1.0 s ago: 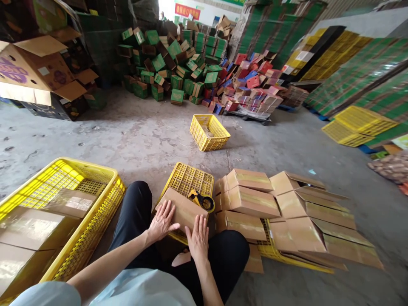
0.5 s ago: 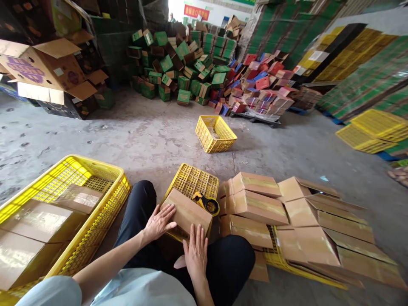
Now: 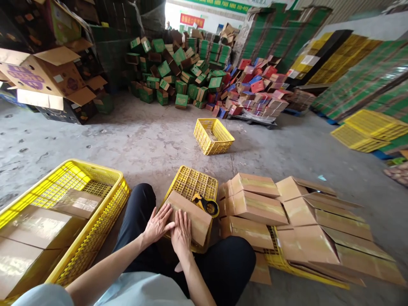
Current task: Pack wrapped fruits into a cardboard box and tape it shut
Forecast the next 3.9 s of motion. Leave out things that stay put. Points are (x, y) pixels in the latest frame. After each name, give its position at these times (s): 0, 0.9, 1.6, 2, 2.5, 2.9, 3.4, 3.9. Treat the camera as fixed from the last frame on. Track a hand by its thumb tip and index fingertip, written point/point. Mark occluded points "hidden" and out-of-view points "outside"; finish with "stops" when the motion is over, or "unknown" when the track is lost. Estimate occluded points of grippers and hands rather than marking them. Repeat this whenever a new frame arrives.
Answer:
left hand: (174, 223)/(173, 208) (181, 214)/(180, 204) (179, 216)/(176, 204) (187, 225)/(187, 212) (177, 222)/(176, 207) (175, 217)/(176, 207) (178, 214)/(175, 200) (182, 229)/(183, 212)
right hand: (173, 223)/(176, 211) (193, 227)/(200, 218) (197, 230)/(203, 220) (186, 227)/(190, 216) (184, 228)/(191, 217) (174, 219)/(177, 208) (196, 225)/(206, 218) (186, 233)/(192, 220)

